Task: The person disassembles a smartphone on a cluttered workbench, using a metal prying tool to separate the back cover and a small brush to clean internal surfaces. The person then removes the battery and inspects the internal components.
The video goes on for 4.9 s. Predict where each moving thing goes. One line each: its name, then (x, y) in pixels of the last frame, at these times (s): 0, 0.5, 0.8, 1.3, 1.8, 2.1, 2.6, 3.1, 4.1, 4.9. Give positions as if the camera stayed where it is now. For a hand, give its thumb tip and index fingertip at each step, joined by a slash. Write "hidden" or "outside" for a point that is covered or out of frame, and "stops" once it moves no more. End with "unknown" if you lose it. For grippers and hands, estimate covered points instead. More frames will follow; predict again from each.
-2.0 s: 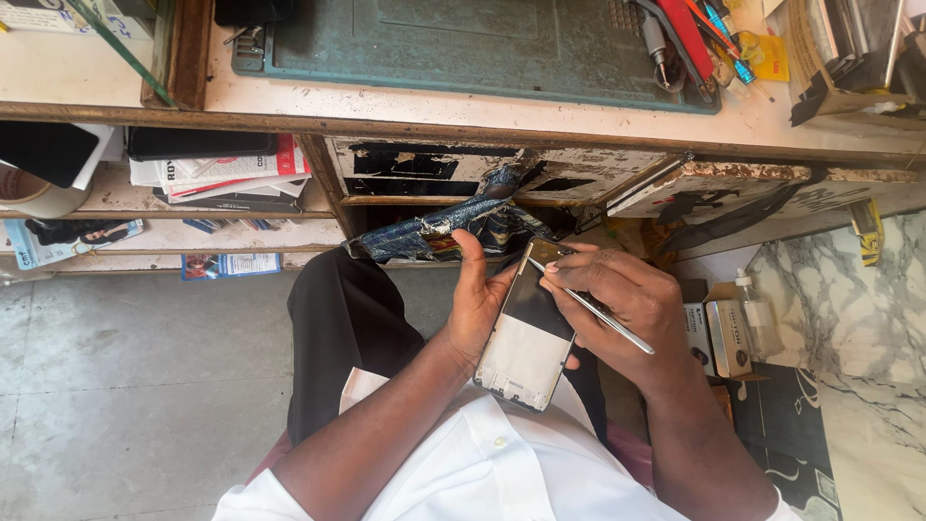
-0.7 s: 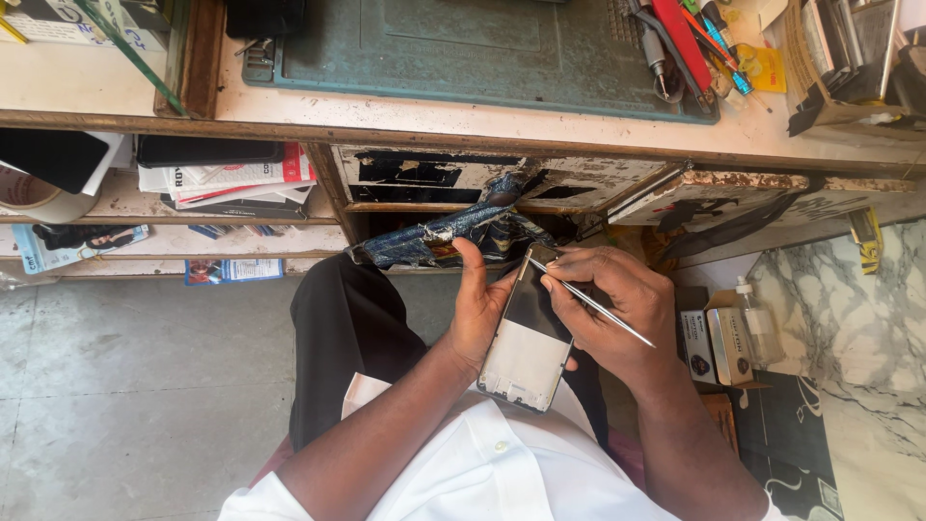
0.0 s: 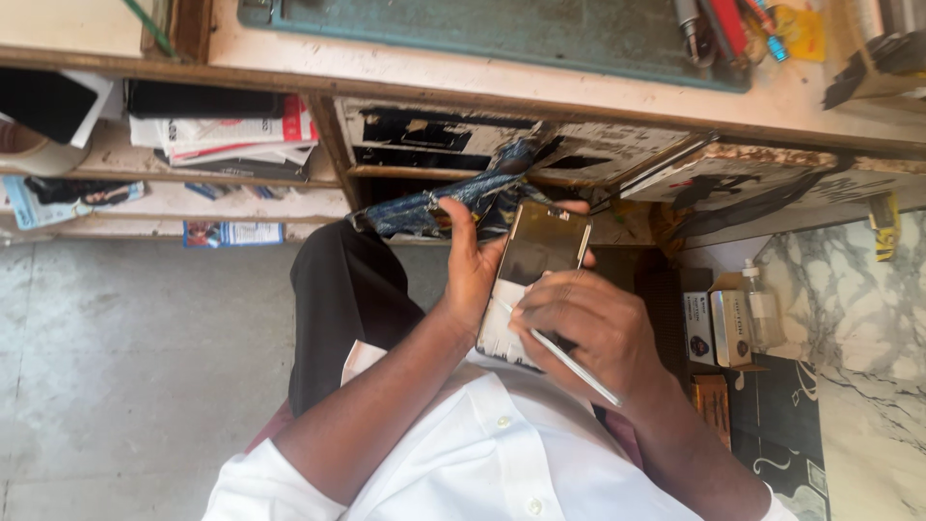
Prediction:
smartphone frame with black and silver panel: (532, 279) (518, 273) (511, 274) (495, 249) (491, 245) (497, 248) (509, 254) (504, 237) (482, 217) (500, 217)
metal tweezers: (567, 360) (567, 382) (596, 372) (606, 344) (592, 322) (588, 315) (594, 298) (602, 285) (619, 22) (619, 22)
left hand: (437, 199)/(575, 211) (446, 196)/(555, 204) (461, 199)/(539, 196) (427, 196)/(494, 159) (415, 188)/(483, 154) (416, 194)/(486, 157) (419, 205)/(499, 157) (410, 198)/(511, 155) (379, 183)/(470, 141) (409, 209)/(467, 152)
right hand: (520, 328)/(526, 320) (510, 377)/(513, 365) (540, 373)/(537, 356) (565, 332)/(571, 315) (556, 296)/(566, 284) (556, 280)/(567, 270) (552, 278)/(563, 255) (566, 268)/(570, 247) outside (798, 482)/(812, 447)

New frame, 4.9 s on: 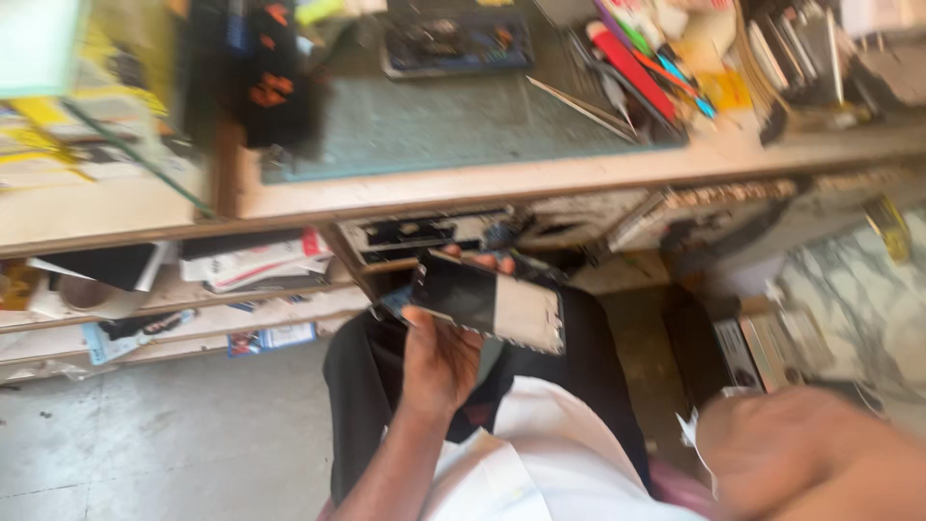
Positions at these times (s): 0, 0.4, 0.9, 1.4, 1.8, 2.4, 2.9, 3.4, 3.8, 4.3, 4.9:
smartphone frame with black and silver panel: (488, 302) (466, 313) (447, 326) (425, 346) (421, 366) (418, 388) (399, 377) (368, 362) (358, 354) stops
purple toothbrush: hidden hidden hidden outside (558, 187) (473, 358) (455, 339) (452, 373) (438, 404) (441, 376) (452, 393)
left hand: (407, 312)/(453, 251) (398, 320)/(433, 265) (365, 310)/(418, 272) (342, 320)/(412, 284) (353, 327)/(428, 307) (369, 330)/(447, 341) (354, 327)/(401, 308) (304, 328)/(357, 290) (287, 337)/(334, 289) (277, 345)/(321, 293) (279, 337)/(346, 304)
right hand: (784, 515)/(796, 479) outside outside outside (568, 202)/(536, 204) (480, 356)/(486, 349) (461, 346)/(470, 337) (460, 375)/(468, 370) (440, 405)/(453, 397) (439, 385)/(449, 379) (453, 392)/(458, 387)

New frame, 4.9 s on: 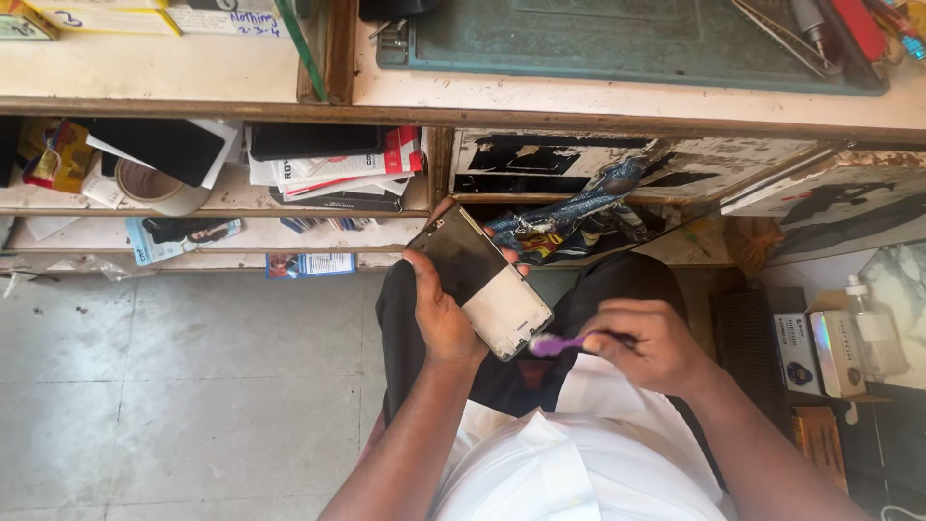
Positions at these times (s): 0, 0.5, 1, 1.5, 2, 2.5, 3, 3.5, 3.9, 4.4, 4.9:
smartphone frame with black and silver panel: (480, 284) (489, 287) (492, 292) (503, 302) (504, 305) (496, 298) (494, 293) (490, 295) (530, 317) stops
purple toothbrush: (579, 343) (551, 292) (509, 295) (509, 281) (519, 323) (544, 363) (530, 352) (594, 333) (608, 261) (590, 270) (592, 265)
left hand: (402, 252)/(478, 224) (383, 275)/(465, 208) (383, 280)/(477, 210) (388, 283)/(486, 216) (387, 286)/(497, 216) (387, 273)/(487, 212) (415, 249)/(484, 207) (415, 252)/(481, 206) (469, 261)/(523, 216) stops
right hand: (583, 343)/(583, 337) (568, 313)/(560, 281) (533, 313)/(490, 290) (554, 300)/(507, 267) (547, 337)/(512, 314) (575, 368)/(536, 353) (570, 362)/(533, 337) (608, 347)/(581, 326) (617, 275)/(613, 251) (599, 280)/(599, 261) (600, 278)/(602, 259)

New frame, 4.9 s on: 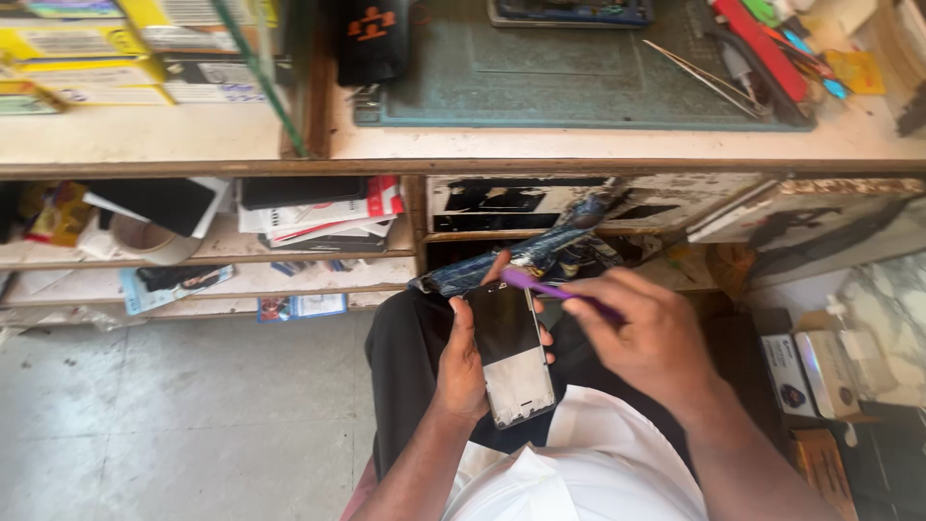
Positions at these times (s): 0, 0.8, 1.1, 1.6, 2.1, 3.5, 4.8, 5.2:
smartphone frame with black and silver panel: (509, 353) (514, 360) (512, 363) (511, 366) (513, 360) (513, 350) (479, 344) (481, 349)
metal tweezers: (702, 78) (702, 78) (702, 78) (702, 78) (702, 78) (695, 65) (568, 281) (558, 285)
purple toothbrush: (561, 295) (611, 287) (621, 280) (646, 239) (561, 281) (700, 59) stops
left hand: (447, 298)/(501, 254) (447, 299)/(503, 257) (444, 298)/(510, 256) (443, 297)/(514, 261) (450, 299)/(508, 266) (455, 289)/(512, 257) (400, 285)/(483, 245) (405, 287)/(508, 280)
right hand: (569, 308)/(569, 289) (620, 301)/(619, 280) (628, 297)/(622, 266) (654, 250)/(648, 220) (580, 299)/(565, 272) (712, 94)/(723, 91) (512, 272)/(518, 262) (506, 281)/(503, 268)

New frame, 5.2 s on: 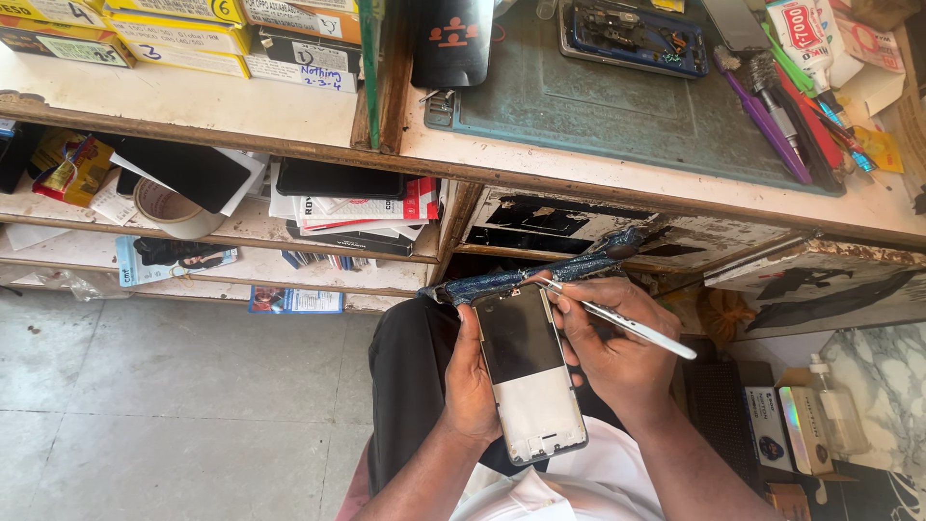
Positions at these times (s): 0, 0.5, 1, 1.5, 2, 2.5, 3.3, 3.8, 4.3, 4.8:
smartphone frame with black and silver panel: (530, 373) (535, 378) (532, 378) (533, 380) (535, 381) stops
metal tweezers: (615, 318) (620, 320) (611, 316) (606, 324) (622, 314) (601, 330) stops
left hand: (458, 301)/(561, 307) (465, 308)/(551, 282) (461, 308)/(547, 285) (467, 311)/(540, 287) (466, 312)/(559, 314) (471, 309)/(552, 290) (478, 319)/(553, 301) (476, 313)/(560, 306) (481, 326)/(538, 319) (480, 317)/(536, 311)
right hand: (564, 308)/(564, 294) (570, 311)/(570, 300) (562, 315)/(562, 300) (555, 318)/(559, 303) (571, 310)/(571, 303) (549, 325)/(556, 308) (547, 322)/(550, 305) (552, 320)/(555, 306) (542, 329)/(548, 312) (546, 322)/(552, 304)

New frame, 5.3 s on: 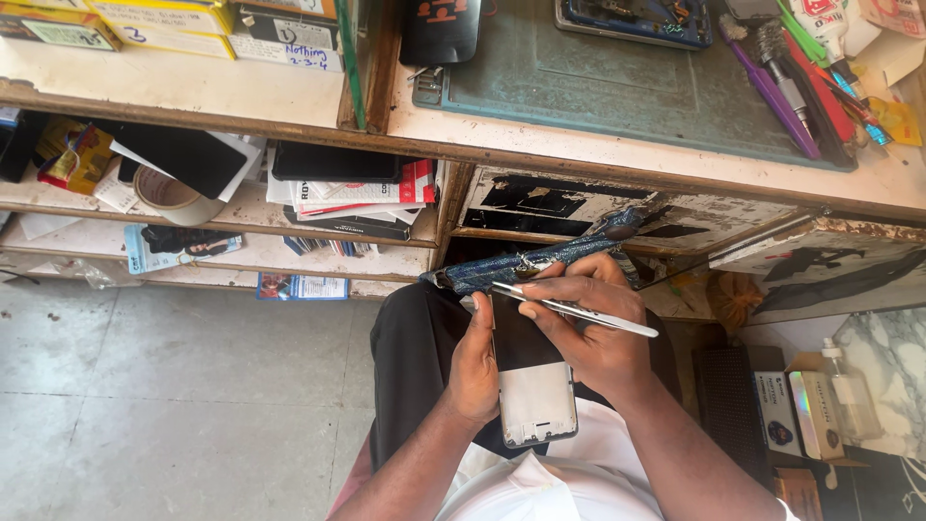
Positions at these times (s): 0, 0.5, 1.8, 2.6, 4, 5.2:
metal tweezers: (574, 310) (680, 140) (651, 102) stops
purple toothbrush: (771, 91) (771, 91) (771, 91) (820, 35) outside (807, 49)
red utility knife: (822, 90) (822, 90) (822, 90) (869, 20) outside (852, 27)
left hand: (472, 298)/(535, 287) (455, 290)/(534, 263) (468, 293)/(535, 267) (476, 295)/(539, 270) (485, 287)/(545, 266) (489, 288)/(546, 268)
right hand: (524, 313)/(530, 290) (680, 153)/(701, 148) (747, 101)/(774, 73) (826, 69)/(865, 6) (839, 40)/outside (833, 64)/(856, 21)

